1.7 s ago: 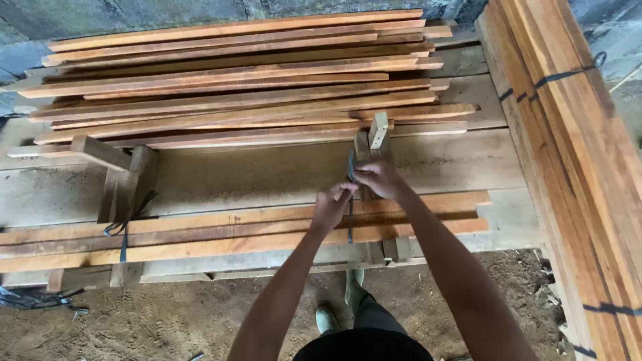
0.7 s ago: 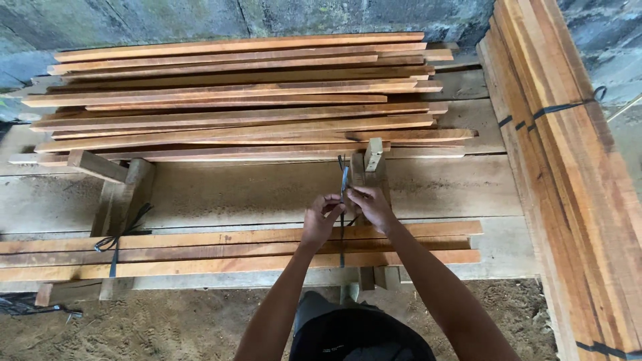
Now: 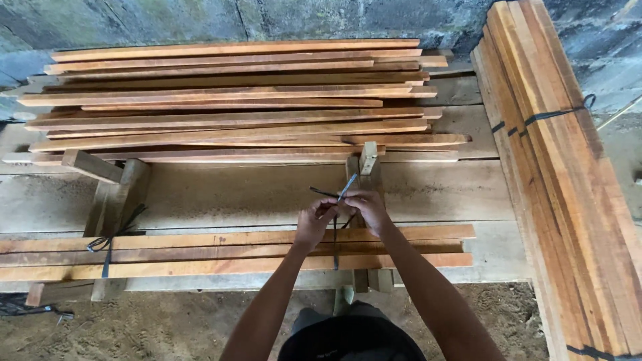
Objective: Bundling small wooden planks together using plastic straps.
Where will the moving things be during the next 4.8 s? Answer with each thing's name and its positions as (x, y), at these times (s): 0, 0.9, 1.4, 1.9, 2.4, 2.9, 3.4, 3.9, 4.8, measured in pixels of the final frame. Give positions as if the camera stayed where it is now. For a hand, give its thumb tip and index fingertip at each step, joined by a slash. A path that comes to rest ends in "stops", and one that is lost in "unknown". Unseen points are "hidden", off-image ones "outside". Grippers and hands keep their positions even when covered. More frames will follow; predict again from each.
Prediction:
right hand: (348, 200)/(342, 198) (342, 202)/(341, 207) (339, 204)/(336, 204) (340, 201)/(335, 199) (341, 203)/(335, 198) (350, 187)/(345, 188) (344, 195)/(340, 195) (349, 188)/(347, 193) (342, 199)/(342, 204)

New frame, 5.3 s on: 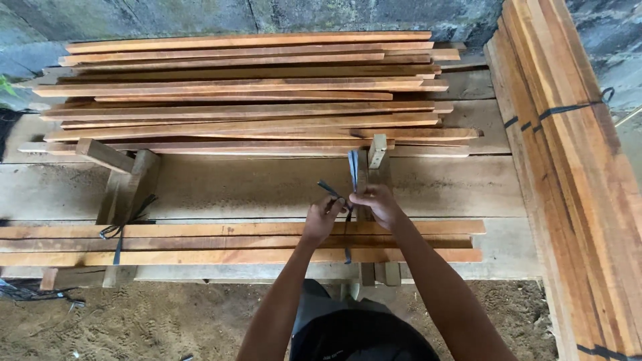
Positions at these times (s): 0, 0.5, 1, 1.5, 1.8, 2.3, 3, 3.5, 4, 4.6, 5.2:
black plastic strap: (349, 212) (347, 210) (348, 213) (348, 222) (349, 226) (346, 220) (350, 219) (345, 216) (340, 215) stops
left hand: (341, 202)/(344, 203) (338, 201)/(344, 203) (343, 210)/(344, 207) (342, 235)/(343, 231) (341, 227)/(343, 227) (340, 210)/(345, 217) (349, 225)/(348, 229) (343, 219)/(344, 227) (338, 214)/(342, 221) stops
right hand: (352, 197)/(352, 199) (346, 193)/(348, 196) (346, 188)/(352, 196) (345, 186)/(354, 188) (349, 187)/(343, 194) (346, 178)/(351, 185) (341, 174)/(344, 184) (328, 177)/(335, 189) (328, 182)/(337, 191) (325, 176)/(334, 187) (322, 181)/(332, 194)

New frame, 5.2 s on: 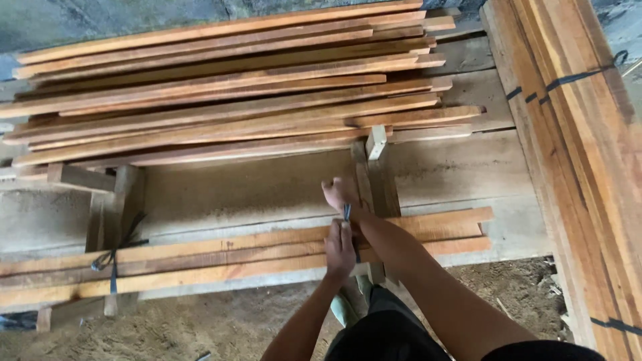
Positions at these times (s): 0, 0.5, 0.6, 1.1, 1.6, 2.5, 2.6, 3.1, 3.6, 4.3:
bundle of wooden planks: (229, 257) (227, 269) (229, 267) (227, 260) (227, 272) (233, 263) (234, 263) (232, 264) (234, 259) (229, 278)
right hand: (322, 180)/(335, 192) (330, 179)/(339, 191) (328, 182)/(339, 192) (322, 185)/(335, 193) (330, 183)/(339, 192) (325, 181)/(337, 191) (326, 180)/(336, 190) (328, 178)/(342, 187) (325, 182)/(336, 189) (367, 212)/(369, 220)

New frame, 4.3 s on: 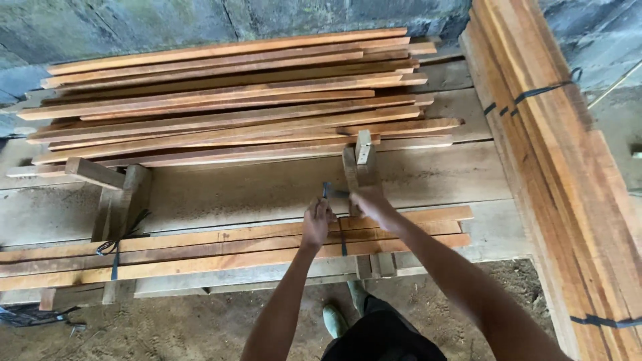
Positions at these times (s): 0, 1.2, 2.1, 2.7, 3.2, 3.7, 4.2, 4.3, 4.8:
black plastic strap: (337, 209) (342, 222) (342, 216) (338, 212) (342, 220) stops
left hand: (323, 199)/(327, 208) (336, 216)/(337, 219) (336, 212)/(340, 212) (338, 212)/(337, 209) (343, 226)/(343, 216) (339, 218)/(330, 209) (336, 223)/(335, 216) (336, 220)/(332, 217) (332, 218)/(328, 213)
right hand: (352, 195)/(354, 203) (351, 226)/(354, 227) (340, 197)/(344, 206) (326, 183)/(331, 183) (344, 223)/(342, 214) (347, 219)/(343, 210) (342, 221)/(341, 214) (342, 221)/(340, 214) (345, 213)/(345, 210)

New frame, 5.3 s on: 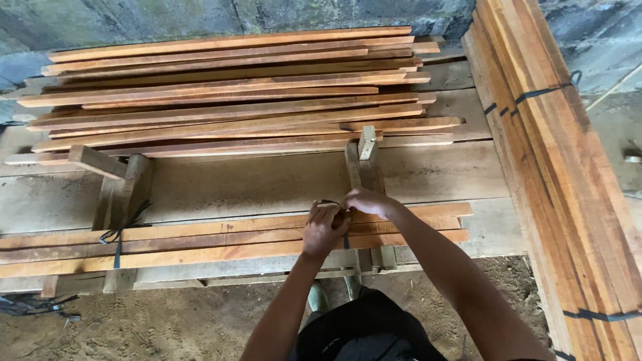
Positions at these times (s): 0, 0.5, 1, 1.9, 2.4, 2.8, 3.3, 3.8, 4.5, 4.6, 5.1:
black plastic strap: (344, 216) (344, 213) (344, 213) (345, 213) (343, 213) (344, 217) (354, 222) (363, 210) (349, 225) (347, 227) (336, 239)
left hand: (347, 218)/(340, 208) (339, 212)/(336, 211) (341, 218)/(337, 215) (346, 215)/(340, 214) (339, 210)/(333, 219) (338, 214)/(334, 221) (318, 212)/(311, 214) (317, 221)/(308, 216) (315, 237)/(300, 209) (310, 241)/(300, 213) (207, 235)/(197, 212)
right hand: (344, 206)/(344, 212) (348, 206)/(346, 206) (345, 202)/(350, 197) (334, 189)/(348, 191) (334, 190)/(333, 185) (340, 192)/(342, 191) (329, 205)/(336, 208) (325, 219)/(336, 209) (325, 221)/(336, 200) (325, 221)/(337, 199) (274, 227)/(297, 205)

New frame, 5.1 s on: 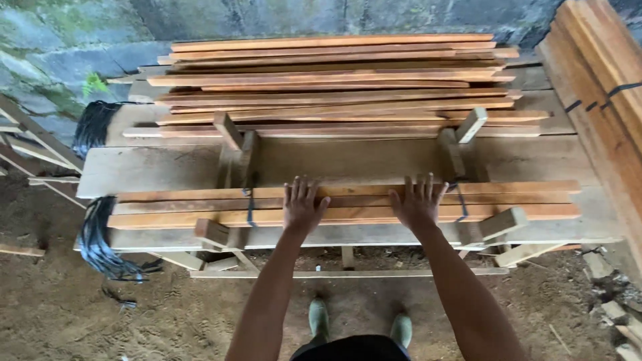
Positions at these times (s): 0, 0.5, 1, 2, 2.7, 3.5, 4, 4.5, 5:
bundle of wooden planks: (347, 204) (335, 202) (337, 204) (332, 182) (342, 179) (337, 179) (340, 179) (345, 182) (355, 179)
black plastic strap: (460, 201) (447, 194) (449, 195) (451, 171) (454, 172) (449, 173) (450, 172) (454, 174) (458, 173)
left hand: (329, 198)/(316, 178) (326, 225)/(307, 180) (324, 227)/(305, 184) (275, 178)/(258, 164) (321, 200)/(310, 161) (315, 200)/(301, 165) (347, 193)/(338, 159) (383, 197)/(380, 166) (388, 192)/(387, 163)
right hand: (391, 192)/(409, 174) (343, 226)/(354, 178) (345, 227)/(354, 182) (400, 171)/(411, 160) (372, 197)/(369, 160) (380, 193)/(390, 164) (382, 193)/(392, 163) (390, 193)/(395, 163) (504, 187)/(503, 160)

